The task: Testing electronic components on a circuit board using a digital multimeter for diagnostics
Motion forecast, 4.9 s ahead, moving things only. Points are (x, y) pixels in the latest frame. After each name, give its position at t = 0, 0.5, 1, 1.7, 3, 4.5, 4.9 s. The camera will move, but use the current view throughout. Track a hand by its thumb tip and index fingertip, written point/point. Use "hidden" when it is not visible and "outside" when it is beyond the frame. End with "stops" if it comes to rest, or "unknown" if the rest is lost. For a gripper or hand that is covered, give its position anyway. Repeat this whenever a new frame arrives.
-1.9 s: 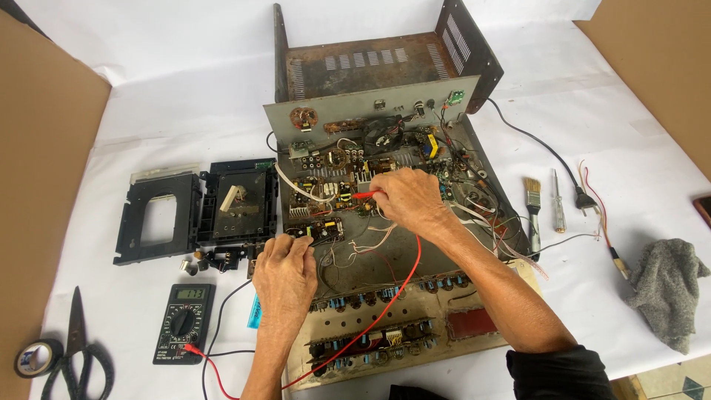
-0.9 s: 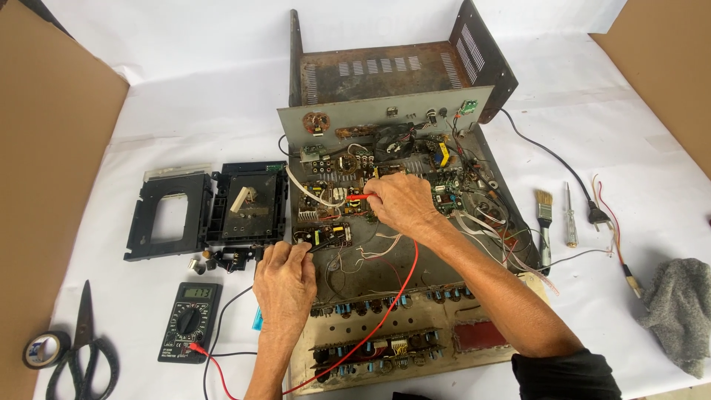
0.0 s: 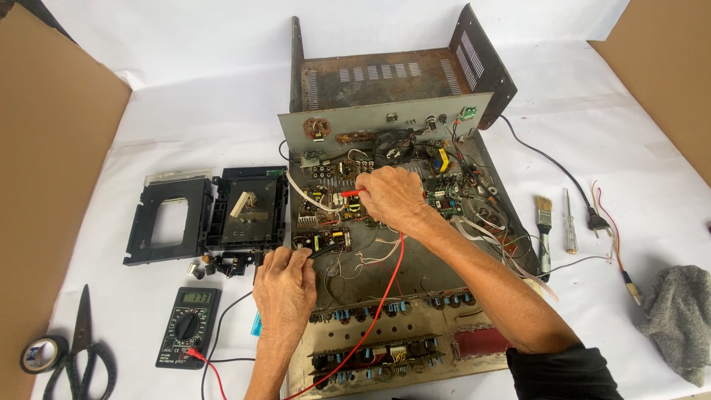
red multimeter probe: (352, 193) (333, 175) (334, 180) (339, 190) stops
black multimeter probe: (317, 253) (316, 253) (305, 251) (305, 243) hidden hidden hidden
left hand: (305, 262)/(307, 253) (304, 263)/(306, 253) (293, 263)/(295, 249) (291, 253)/(296, 244) (297, 235)/(298, 231) (297, 242)/(297, 236) (301, 245)/(301, 238)
right hand: (364, 188)/(367, 193) (347, 170)/(344, 178) (354, 180)/(344, 184) (356, 186)/(350, 192) (352, 194)/(350, 197) stops

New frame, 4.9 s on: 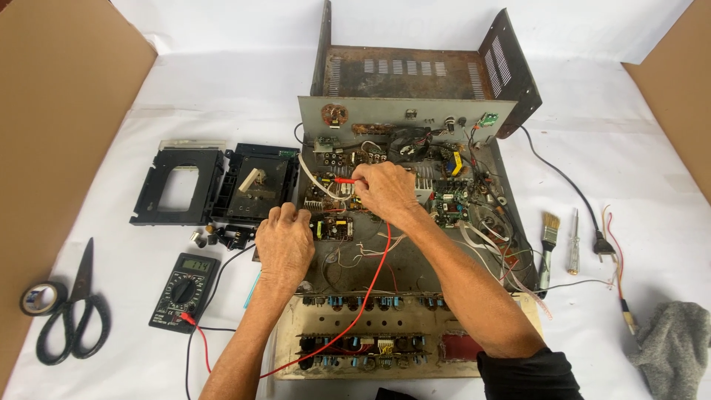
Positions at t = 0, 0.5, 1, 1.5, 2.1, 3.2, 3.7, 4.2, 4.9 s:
red multimeter probe: (348, 181) (347, 180) (352, 169) (372, 168) (579, 200) (438, 214) (425, 207) (422, 206) (428, 199)
black multimeter probe: hidden hidden hidden (318, 226) (324, 230) (358, 213) (376, 203) (381, 205) (382, 201)
left hand: (303, 227)/(304, 221) (309, 227)/(308, 221) (301, 229)/(303, 224) (305, 236)/(311, 226) (304, 249)/(317, 229) (341, 223)/(351, 216) (356, 211)/(363, 203) (364, 210)/(368, 202) (367, 211)/(370, 202)
right hand: (361, 183)/(358, 184) (363, 182)/(358, 184) (363, 175)/(359, 174) (393, 175)/(379, 169) (593, 232)/(585, 210) (450, 219)/(442, 214) (436, 206)/(425, 202) (426, 207)/(418, 203) (436, 195)/(429, 191)

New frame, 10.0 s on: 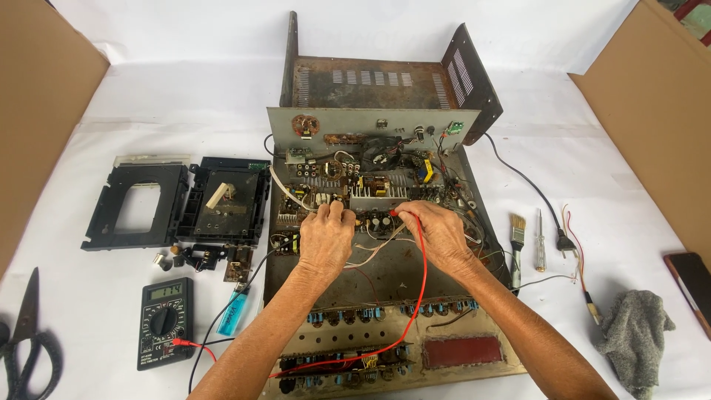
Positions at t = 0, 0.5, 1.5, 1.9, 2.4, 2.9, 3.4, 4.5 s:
red multimeter probe: (396, 213) (398, 213) (400, 212) (400, 209) (406, 210) (408, 208) (430, 204) (430, 203)
right hand: (402, 209)/(397, 207) (403, 212)/(398, 210) (405, 208)/(400, 206) (406, 205)/(401, 205) (412, 205)/(406, 204) (414, 202)/(410, 201) (433, 196)/(432, 199) (433, 198)/(432, 200)

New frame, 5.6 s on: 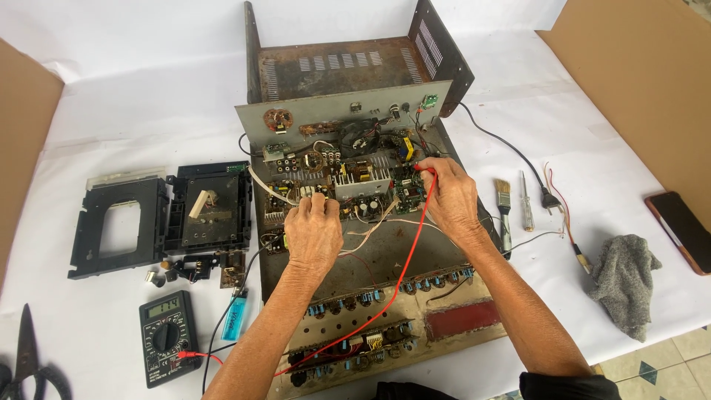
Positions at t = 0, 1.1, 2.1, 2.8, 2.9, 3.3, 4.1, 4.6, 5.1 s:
red multimeter probe: (420, 168) (399, 177) (352, 193) (352, 197) (352, 199) (350, 201) (347, 201) (358, 203) (351, 198)
right hand: (424, 171)/(421, 167) (409, 176)/(402, 172) (349, 192)/(349, 191) (348, 197)/(346, 198) (348, 198)/(346, 197) (348, 199)/(348, 199) (345, 200)/(345, 201) (359, 203)/(358, 206) (350, 202)/(349, 202)

